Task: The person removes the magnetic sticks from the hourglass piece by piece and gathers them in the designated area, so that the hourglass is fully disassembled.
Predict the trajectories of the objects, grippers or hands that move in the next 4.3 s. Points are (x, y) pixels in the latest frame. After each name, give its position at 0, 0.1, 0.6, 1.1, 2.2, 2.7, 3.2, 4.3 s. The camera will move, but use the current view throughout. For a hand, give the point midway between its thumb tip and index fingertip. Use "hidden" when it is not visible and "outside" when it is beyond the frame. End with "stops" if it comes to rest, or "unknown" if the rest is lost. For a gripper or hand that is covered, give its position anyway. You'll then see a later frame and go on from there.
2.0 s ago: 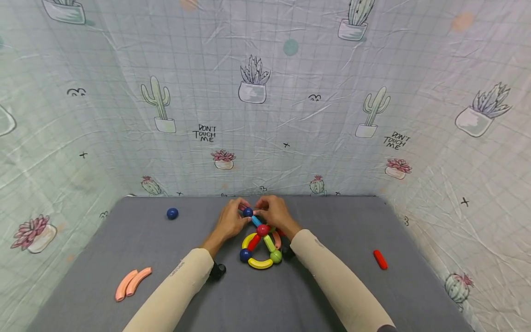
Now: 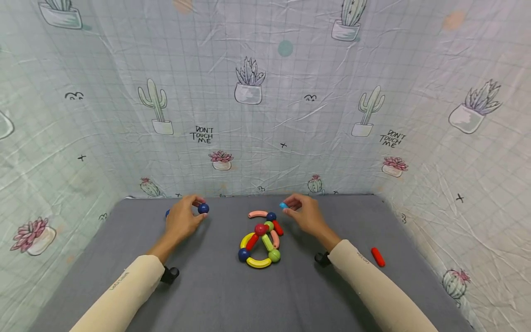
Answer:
dark blue magnetic ball: (203, 208) (200, 209) (183, 215) (176, 221) hidden (176, 224) stops
light blue magnetic stick: (284, 206) (289, 207) (319, 217) (343, 230) hidden (352, 245) stops
left hand: (204, 209) (200, 209) (183, 216) (175, 223) (198, 213) (229, 213) (247, 215) (252, 217)
right hand: (282, 208) (287, 209) (317, 220) (341, 231) (327, 229) (290, 222) (271, 215) (259, 212)

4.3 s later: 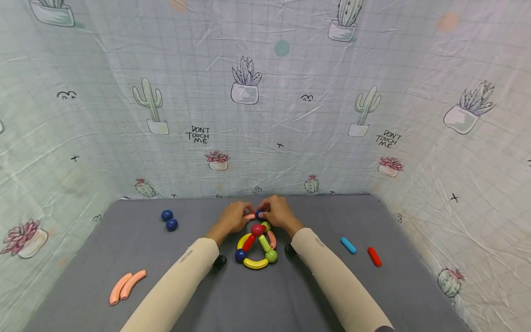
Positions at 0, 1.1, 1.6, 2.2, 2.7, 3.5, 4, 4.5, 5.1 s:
curved pink magnetic stick: (250, 217) (171, 243) (112, 269) (112, 290) stops
dark blue magnetic ball: (260, 215) (260, 215) (260, 215) (260, 214) (257, 215) (254, 214) (252, 214) (249, 212) (234, 207)
left hand: (248, 218) (174, 243) (116, 265) (116, 281) (159, 243) (245, 215) (252, 214) (250, 215) (235, 207)

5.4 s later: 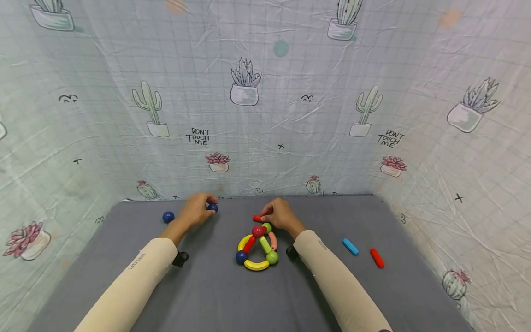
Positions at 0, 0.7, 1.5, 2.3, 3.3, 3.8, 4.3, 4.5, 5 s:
dark blue magnetic ball: (212, 208) (184, 213) hidden (191, 219) stops
red magnetic stick: (258, 219) (259, 219) (258, 219) (268, 212) (324, 236) (336, 245) (340, 247) stops
left hand: (215, 207) (184, 214) (213, 210) (259, 233) stops
right hand: (258, 219) (258, 219) (258, 219) (269, 214) (325, 237) (338, 247) (313, 237) (290, 235) (259, 235)

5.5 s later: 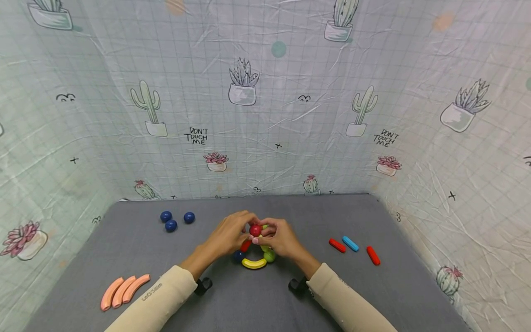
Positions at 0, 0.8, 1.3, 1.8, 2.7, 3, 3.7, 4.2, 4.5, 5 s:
red magnetic ball: (256, 231) (255, 230) (252, 227) (253, 225) (218, 214) (199, 220) (187, 227) stops
left hand: (254, 232) (254, 234) (251, 229) (254, 224) (218, 214) (199, 219) (187, 228) (213, 229) (234, 244) (239, 251)

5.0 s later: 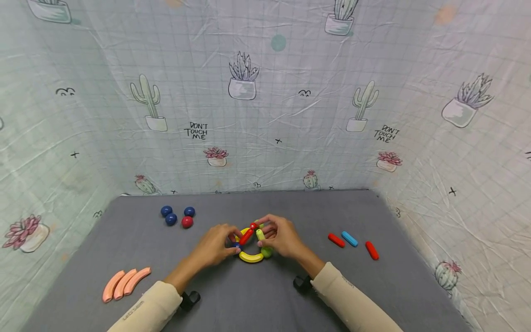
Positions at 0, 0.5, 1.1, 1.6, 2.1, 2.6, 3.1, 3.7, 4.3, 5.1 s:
lime green magnetic stick: (261, 237) (260, 239) (269, 231) (301, 225) (337, 229) (341, 236) stops
red magnetic stick: (246, 237) (246, 237) (246, 237) (246, 237) (246, 237) (246, 237) (246, 237) (245, 240) (246, 240) (280, 223)
right hand: (254, 235) (257, 245) (265, 236) (298, 230) (334, 233) (342, 238) (292, 232) (243, 242) (240, 244) (277, 223)

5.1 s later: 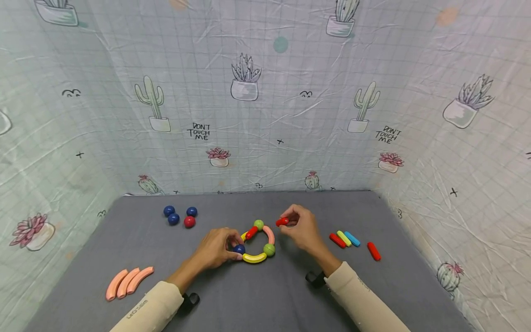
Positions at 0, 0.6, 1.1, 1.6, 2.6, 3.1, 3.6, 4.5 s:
red magnetic stick: (282, 222) (317, 222) (352, 221) (356, 228) stops
red magnetic stick: (251, 232) (251, 232) (251, 232) (251, 232) (251, 232) (251, 232) (252, 228) (274, 219)
right hand: (279, 223) (314, 224) (348, 225) (354, 232) (263, 227) (250, 231) (251, 231) (273, 225)

